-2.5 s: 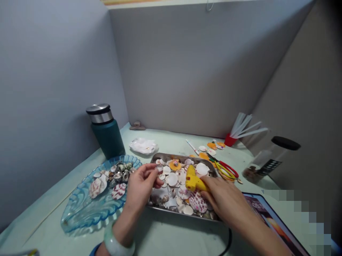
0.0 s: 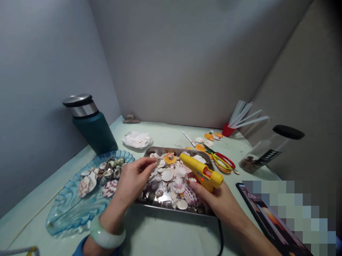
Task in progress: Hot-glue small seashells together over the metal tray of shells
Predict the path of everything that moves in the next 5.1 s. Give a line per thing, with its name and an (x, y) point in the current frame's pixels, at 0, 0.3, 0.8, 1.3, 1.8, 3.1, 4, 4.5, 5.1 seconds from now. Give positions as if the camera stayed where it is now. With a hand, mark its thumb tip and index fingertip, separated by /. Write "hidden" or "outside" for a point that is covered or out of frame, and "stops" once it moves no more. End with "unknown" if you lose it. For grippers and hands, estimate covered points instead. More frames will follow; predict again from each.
yellow hot glue gun: (202, 171) (205, 168) (206, 168) (205, 166) (210, 169) (186, 178) (183, 171) stops
small shell piece with silver clip: hidden hidden hidden hidden (172, 181) (155, 172) (150, 168) (158, 172) (165, 179)
left hand: (157, 164)/(158, 163) (153, 170)/(155, 168) (160, 180)/(164, 177) (165, 199)/(166, 203) (173, 183)/(171, 183) (156, 173)/(154, 174) (148, 169)/(149, 171) (157, 173)/(156, 173) (160, 178)/(163, 178)
right hand: (191, 182)/(188, 174) (193, 179)/(191, 176) (194, 179)/(190, 175) (193, 179)/(190, 172) (194, 179)/(192, 174) (198, 185)/(197, 176) (162, 184)/(160, 187) (171, 175)/(170, 174) (168, 177)/(169, 177)

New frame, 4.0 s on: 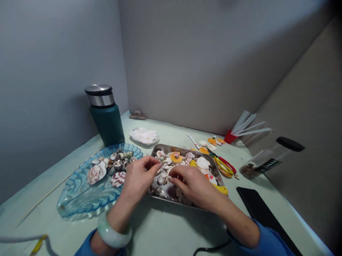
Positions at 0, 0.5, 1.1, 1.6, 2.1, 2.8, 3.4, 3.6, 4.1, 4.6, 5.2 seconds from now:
yellow hot glue gun: (215, 186) (215, 186) (215, 186) (215, 186) (215, 186) (215, 186) (215, 186) (215, 186) (215, 186) (195, 178) (222, 182)
small shell piece with silver clip: (161, 163) (170, 168) (178, 174) (179, 173) (177, 175) (177, 171) (177, 171) (179, 169) (178, 170) (170, 162) (168, 160)
left hand: (161, 164)/(160, 166) (169, 168)/(168, 169) (173, 173)/(176, 174) (176, 172)/(177, 176) (175, 172)/(176, 177) (180, 176)/(179, 171) (177, 170)/(176, 162) (180, 172)/(176, 168) (180, 174)/(177, 166) (171, 166)/(169, 160) (169, 164)/(167, 159)
right hand: (172, 180)/(169, 182) (185, 171)/(182, 171) (182, 172)/(181, 173) (182, 171)/(180, 172) (180, 180)/(175, 173) (183, 182)/(179, 176) (182, 182)/(177, 173) (184, 180)/(179, 175) (183, 181)/(176, 176) (203, 187)/(203, 178) (202, 189)/(198, 181)

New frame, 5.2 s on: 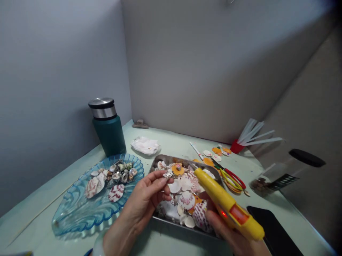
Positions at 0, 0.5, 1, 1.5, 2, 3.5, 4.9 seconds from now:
yellow hot glue gun: (227, 203) (205, 210) (202, 213) (199, 214) (198, 215) (196, 217) (195, 216)
right hand: (205, 210)/(201, 200) (193, 217)/(188, 212) (192, 218)/(190, 218) (193, 220)/(187, 216) (193, 224)/(187, 218) (191, 226)/(189, 222) (191, 228)/(189, 224)

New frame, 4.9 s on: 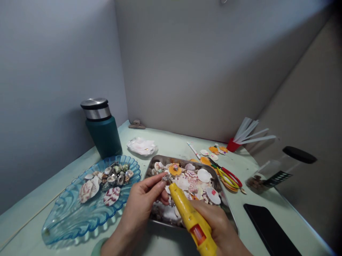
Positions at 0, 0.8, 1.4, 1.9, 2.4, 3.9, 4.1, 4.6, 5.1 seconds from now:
yellow hot glue gun: (191, 218) (190, 218) (190, 218) (190, 217) (189, 218) (188, 221) (189, 217) (188, 219) (197, 196)
right hand: (188, 229)/(186, 226) (189, 229)/(186, 226) (191, 229)/(187, 226) (190, 228)/(183, 220) (188, 231)/(182, 221) (188, 231)/(184, 226) (188, 229)/(182, 219) (188, 230)/(185, 227) (212, 210)/(200, 188)

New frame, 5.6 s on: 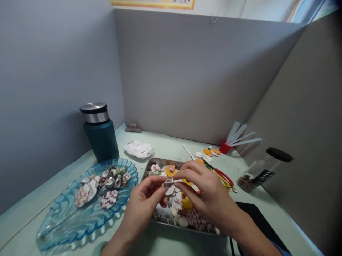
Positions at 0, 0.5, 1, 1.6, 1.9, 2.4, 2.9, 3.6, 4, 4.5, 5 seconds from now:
left hand: (170, 185)/(169, 181) (169, 186)/(170, 182) (167, 182)/(169, 180) (169, 184)/(168, 180) (169, 184)/(168, 181) (169, 184)/(168, 181) (168, 184)/(167, 181) (169, 184)/(168, 182) (167, 183)/(168, 184) (170, 188)/(171, 192) (170, 187)/(171, 189)
right hand: (179, 183)/(173, 183) (174, 183)/(172, 187) (177, 180)/(176, 186) (176, 181)/(175, 187) (175, 181)/(173, 187) (175, 181)/(174, 186) (174, 181)/(170, 184) (174, 181)/(169, 184) (175, 194)/(166, 172) (176, 196)/(167, 180) (176, 197)/(169, 183)

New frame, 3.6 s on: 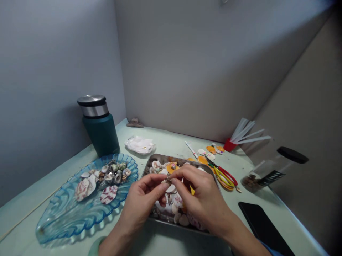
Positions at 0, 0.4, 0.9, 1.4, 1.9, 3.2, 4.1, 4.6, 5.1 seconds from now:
left hand: (170, 182)/(168, 180) (167, 182)/(169, 182) (170, 187)/(172, 191) (171, 187)/(172, 187) (170, 186)/(171, 186) (170, 187)/(169, 185) stops
right hand: (176, 180)/(170, 183) (176, 194)/(167, 171) (177, 196)/(168, 180) (177, 197)/(170, 183) (177, 197)/(169, 184) (175, 195)/(170, 183) (176, 194)/(169, 182) (176, 186)/(171, 182) (176, 184)/(171, 184)

